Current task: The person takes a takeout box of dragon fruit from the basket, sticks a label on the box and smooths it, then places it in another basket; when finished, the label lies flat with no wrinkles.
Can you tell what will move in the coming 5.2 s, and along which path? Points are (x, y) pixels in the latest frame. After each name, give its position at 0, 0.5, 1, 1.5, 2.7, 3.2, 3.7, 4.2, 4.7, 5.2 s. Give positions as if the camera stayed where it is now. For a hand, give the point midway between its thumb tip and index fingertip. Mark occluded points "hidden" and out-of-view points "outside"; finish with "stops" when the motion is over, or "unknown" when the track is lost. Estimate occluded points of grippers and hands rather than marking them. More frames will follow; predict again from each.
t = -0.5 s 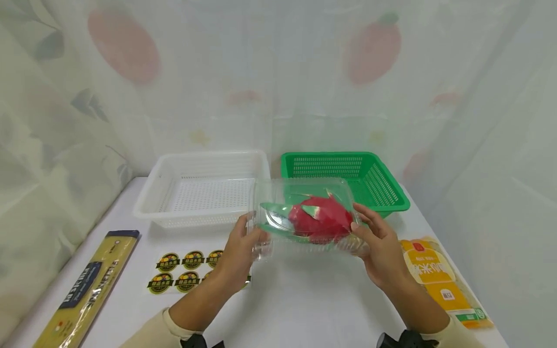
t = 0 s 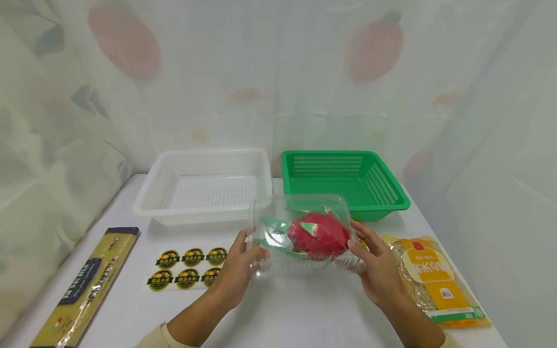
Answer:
clear plastic box of dragon fruit: (304, 233) (302, 242) (298, 248) (298, 252) stops
left hand: (258, 241) (256, 249) (254, 254) (257, 258) (252, 261) (239, 257) (214, 252) (194, 251) (174, 248) (159, 249)
right hand: (345, 230) (341, 240) (337, 246) (336, 251) stops

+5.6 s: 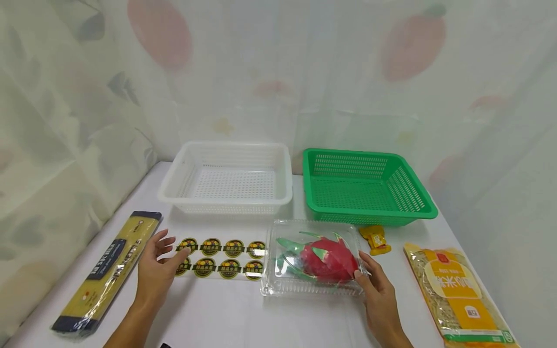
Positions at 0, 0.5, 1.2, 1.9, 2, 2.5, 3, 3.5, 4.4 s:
left hand: (170, 239) (169, 241) (169, 244) (172, 248) (172, 249) (172, 249) (177, 252) (174, 249) (167, 245)

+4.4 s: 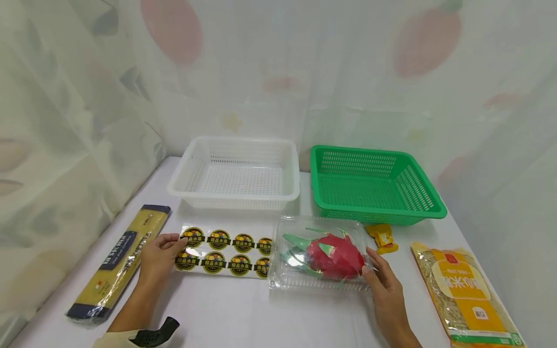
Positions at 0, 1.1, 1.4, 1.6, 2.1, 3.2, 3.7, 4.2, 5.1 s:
right hand: (361, 256) (350, 231) (349, 231) (348, 230) (343, 226) (277, 196) (255, 199) (234, 200) (205, 207)

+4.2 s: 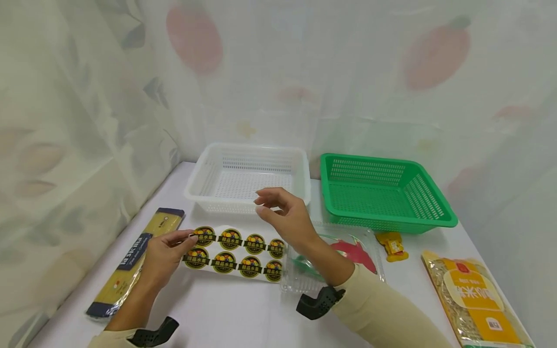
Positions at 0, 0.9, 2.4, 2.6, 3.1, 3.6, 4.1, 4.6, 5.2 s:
round black-and-gold label sticker: (204, 236) (204, 236) (202, 238) (203, 238) (203, 238) (204, 236) (205, 233) (208, 227) (221, 224)
right hand: (250, 202) (221, 207) (200, 228) (200, 229) (199, 228) (199, 224) (200, 221) (205, 215) (218, 211)

